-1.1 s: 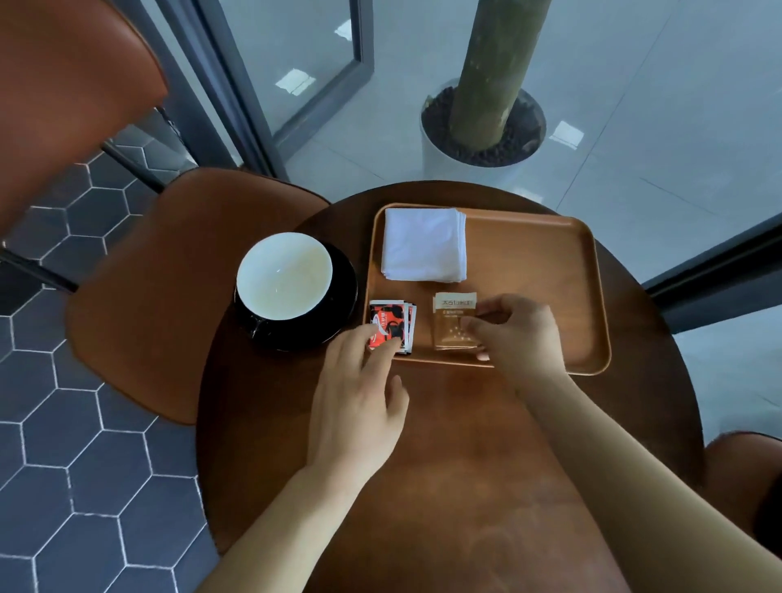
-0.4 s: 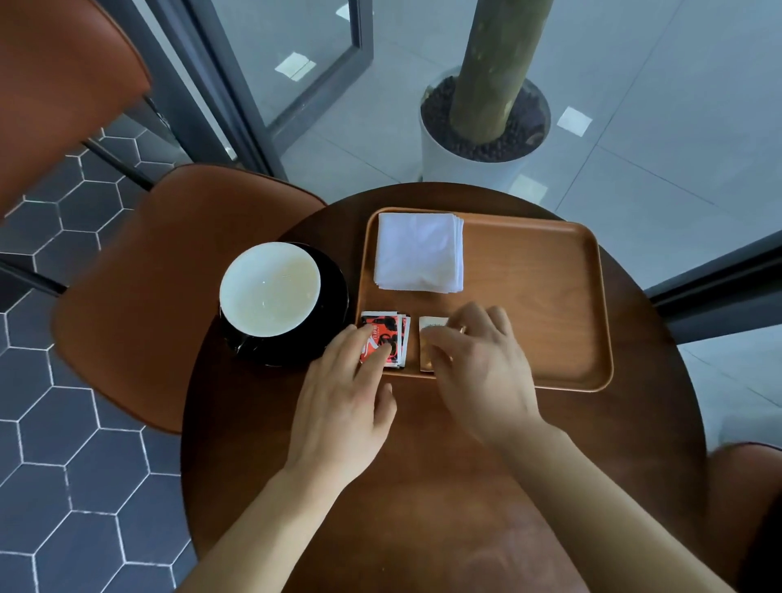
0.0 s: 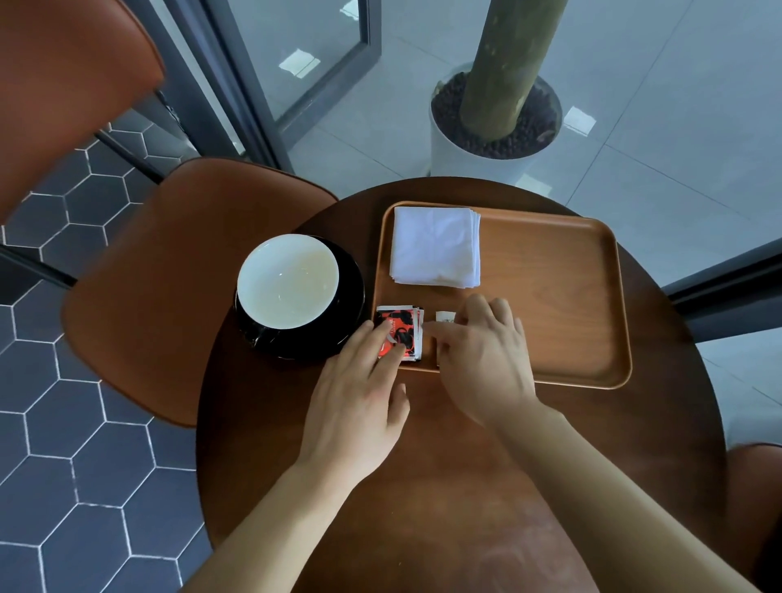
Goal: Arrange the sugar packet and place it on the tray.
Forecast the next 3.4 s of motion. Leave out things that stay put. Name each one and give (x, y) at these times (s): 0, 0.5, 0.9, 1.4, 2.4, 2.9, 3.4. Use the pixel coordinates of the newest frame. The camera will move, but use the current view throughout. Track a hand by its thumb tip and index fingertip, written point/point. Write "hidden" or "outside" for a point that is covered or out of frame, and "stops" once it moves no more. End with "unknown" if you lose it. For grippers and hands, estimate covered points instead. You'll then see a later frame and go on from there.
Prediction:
left hand: (396, 386)/(396, 350) (398, 382)/(394, 346) (401, 383)/(398, 347) (396, 381)/(396, 346) (395, 362)/(380, 322) (400, 352)/(380, 324) (400, 353)/(386, 326)
right hand: (458, 345)/(432, 336) (481, 338)/(476, 320) (454, 334)/(468, 331) (442, 338)/(463, 320) (430, 323)/(433, 289) (439, 335)/(449, 303) (436, 328)/(438, 302)

